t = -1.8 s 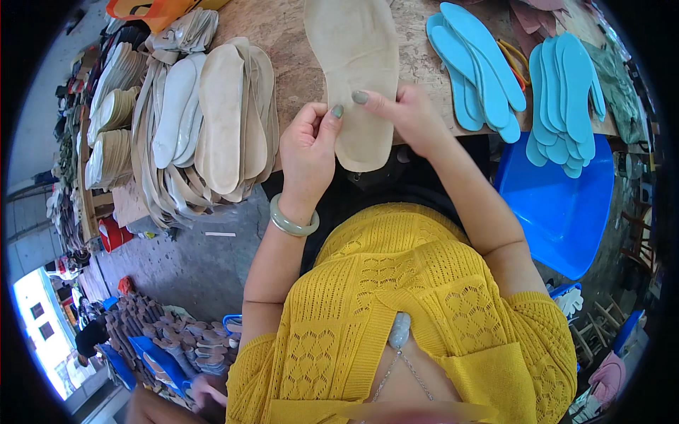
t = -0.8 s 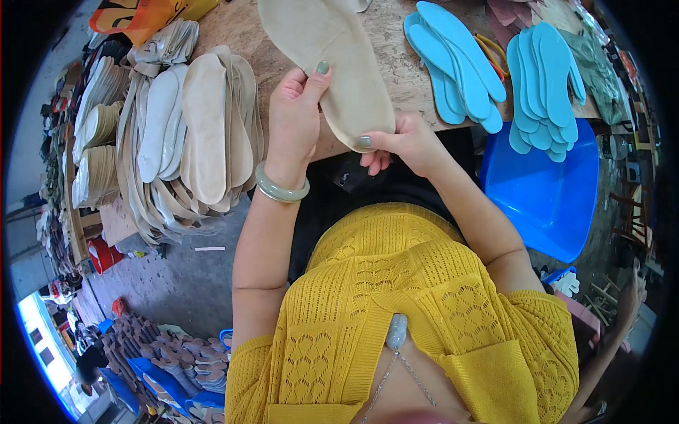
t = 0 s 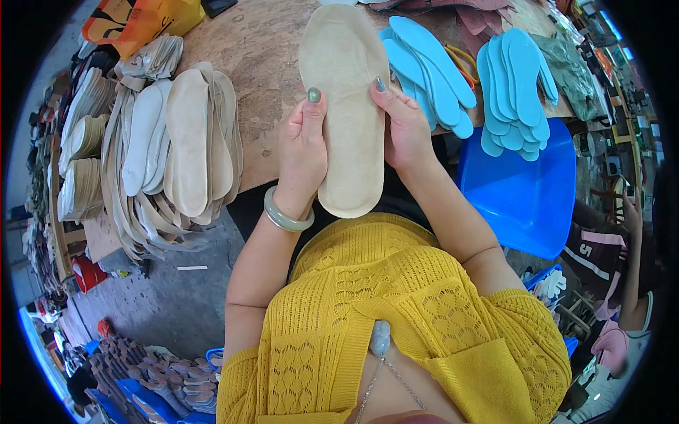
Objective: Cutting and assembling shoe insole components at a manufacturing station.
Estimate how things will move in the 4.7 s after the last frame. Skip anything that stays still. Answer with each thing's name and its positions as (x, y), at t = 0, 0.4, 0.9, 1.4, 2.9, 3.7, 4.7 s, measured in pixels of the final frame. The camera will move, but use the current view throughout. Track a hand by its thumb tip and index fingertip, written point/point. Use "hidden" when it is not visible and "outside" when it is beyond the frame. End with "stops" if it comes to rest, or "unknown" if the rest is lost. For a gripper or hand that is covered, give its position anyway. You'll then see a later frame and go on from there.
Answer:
beige insole with white printed underside: (348, 110) (349, 99) (344, 106) (343, 117) (369, 125) (374, 129) (367, 140)
left hand: (315, 94)/(339, 98) (328, 103)/(329, 127) (322, 112)/(323, 134) (312, 113)/(321, 137) (355, 96)/(358, 92) (331, 91)/(356, 112) (345, 66)/(343, 80)
right hand: (376, 81)/(356, 81) (352, 107)/(358, 67) (356, 111)/(354, 81) (389, 87)/(367, 83) (386, 86)/(385, 78) (394, 74)/(386, 73) (376, 53)/(365, 56)

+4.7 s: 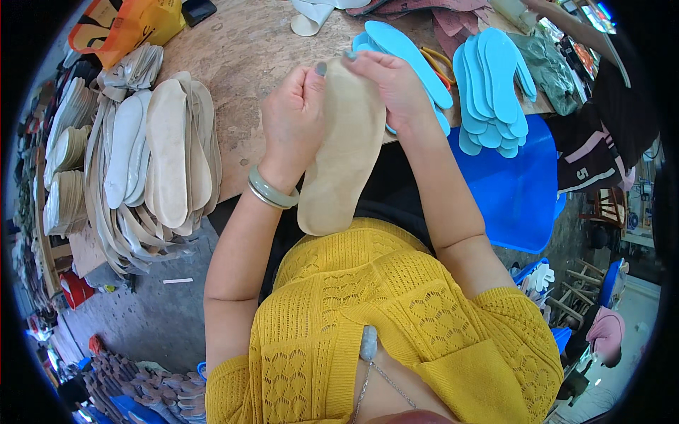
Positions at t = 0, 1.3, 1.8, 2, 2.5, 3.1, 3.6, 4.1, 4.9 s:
beige insole with white printed underside: (345, 143) (299, 122) (291, 131) (287, 138) (271, 151) (291, 167) (294, 178) (285, 166) (272, 197)
scissors with orange and yellow handles: (435, 60) (435, 60) (416, 57) (416, 55) (435, 71) (357, 58) (391, 86) (358, 181) (355, 199)
small pile of blue foam insoles: (412, 64) (394, 70) (382, 78) stops
left hand: (322, 70)/(320, 84) (274, 99)/(292, 101) (263, 101)/(284, 101) (256, 109)/(276, 112) (241, 133)/(255, 127) (285, 143)/(357, 157) (268, 143)/(277, 117) (256, 134)/(257, 107) (251, 160)/(250, 130)
right hand: (352, 57)/(342, 60) (399, 98)/(410, 63) (419, 65)/(425, 48) (424, 71)/(429, 58) (448, 83)/(438, 63) (322, 93)/(325, 45) (385, 111)/(368, 62) (335, 221)/(342, 166) (340, 239)/(342, 181)

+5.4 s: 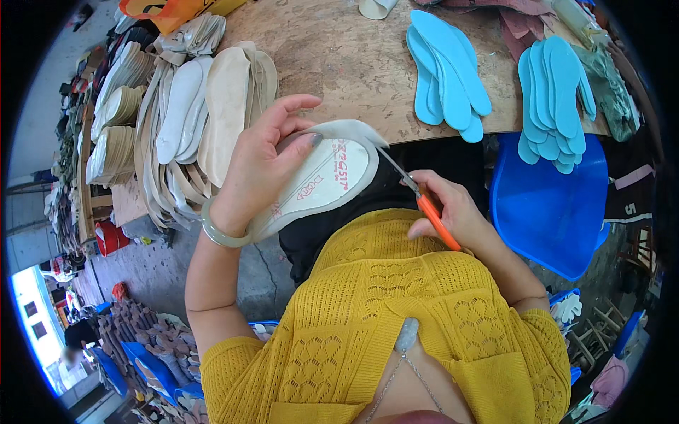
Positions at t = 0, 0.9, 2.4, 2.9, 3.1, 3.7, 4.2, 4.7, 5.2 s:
beige insole with white printed underside: (316, 180) (313, 188) (321, 198) (325, 202) (328, 206) (326, 205) (324, 211) (315, 214) (265, 182)
scissors with orange and yellow handles: (417, 193) (422, 200) (415, 198) (411, 199) (411, 203) (411, 203) (411, 207) (413, 202) (345, 93)
left hand: (311, 138)/(314, 104) (325, 146)/(335, 109) (340, 160)/(348, 114) (344, 167)/(352, 119) (345, 172)/(356, 120) (343, 170)/(353, 115) (341, 177)/(353, 120) (334, 177)/(341, 122) (261, 126)/(292, 97)
right hand: (403, 236)/(413, 180) (413, 244)/(417, 183) (404, 235)/(408, 186) (405, 255)/(400, 187) (404, 258)/(396, 186) (403, 251)/(398, 185) (403, 248)/(399, 193) (408, 251)/(400, 190) (349, 100)/(353, 72)

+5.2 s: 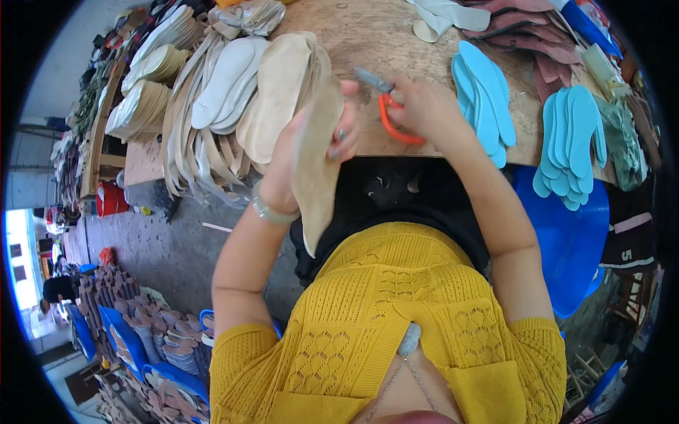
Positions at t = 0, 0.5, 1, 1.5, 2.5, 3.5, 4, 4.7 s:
beige insole with white printed underside: (317, 159) (339, 131) (269, 89) (277, 95) stops
scissors with orange and yellow handles: (390, 101) (401, 79) stops
thin beige fabric insole cover: (460, 16) (460, 16) (460, 16) outside (456, 135) (437, 116) (433, 162) (431, 168)
left hand: (324, 107)/(357, 89) (338, 105)/(390, 112) (233, 150)/(253, 154) (273, 196)/(279, 221) (424, 128)/(431, 145) (413, 109)/(412, 73) (395, 146)/(418, 116) (415, 151)/(419, 130)
right hand: (391, 109)/(398, 84) (353, 62)/(347, 60) (284, 23)/(285, 25) (439, 4)/outside (448, 178)/(444, 160) (459, 175)/(458, 160) (439, 130)/(424, 122) (429, 140)/(417, 138)

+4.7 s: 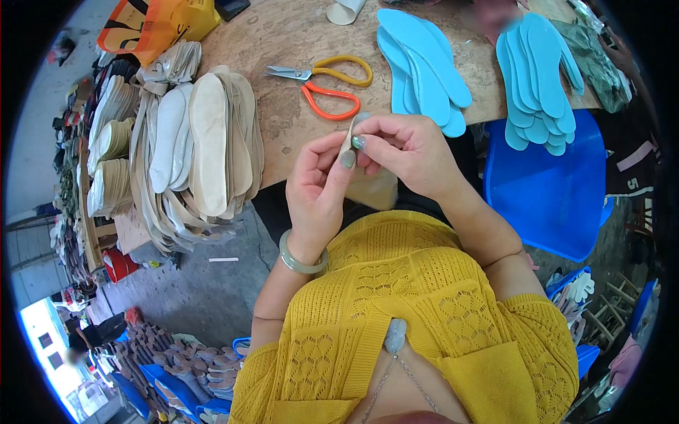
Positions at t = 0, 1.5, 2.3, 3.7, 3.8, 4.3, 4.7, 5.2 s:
thin beige fabric insole cover: (364, 175) (304, 151) (224, 187) (289, 113) (280, 163) (362, 207) (354, 203) (361, 203)
clear plastic backing film: hidden (348, 169) (358, 183) hidden hidden hidden hidden hidden
left hand: (348, 158)/(347, 133) (273, 120)/(283, 111) (188, 159)/(188, 147) (328, 132)/(305, 96) (299, 120)/(306, 95) (344, 176)/(354, 172) (333, 179)/(331, 182) (363, 199)/(358, 190)
right hand: (360, 140)/(349, 142) (361, 180)/(370, 196) (369, 176)/(381, 174) (300, 74)/(306, 70) (303, 55)/(301, 60) (361, 189)/(344, 156) (363, 183)/(374, 166) (382, 183)/(375, 163)

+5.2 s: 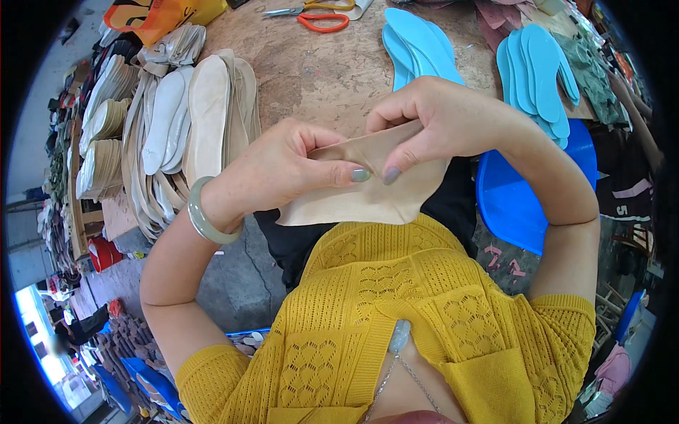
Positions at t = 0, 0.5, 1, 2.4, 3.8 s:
thin beige fabric insole cover: (366, 185) (368, 174) (384, 137) (344, 102) (351, 108)
small pile of blue foam insoles: (421, 53) (421, 53) (421, 53) (429, 65) (432, 60)
left hand: (367, 183)/(360, 176) (343, 166)/(338, 165) (341, 107)/(370, 124) (303, 63)/(318, 60) (349, 118)/(357, 133)
right hand: (386, 168)/(380, 149) (396, 177)/(396, 170) (385, 139)/(374, 121) (413, 143)/(403, 118) (368, 120)/(357, 116)

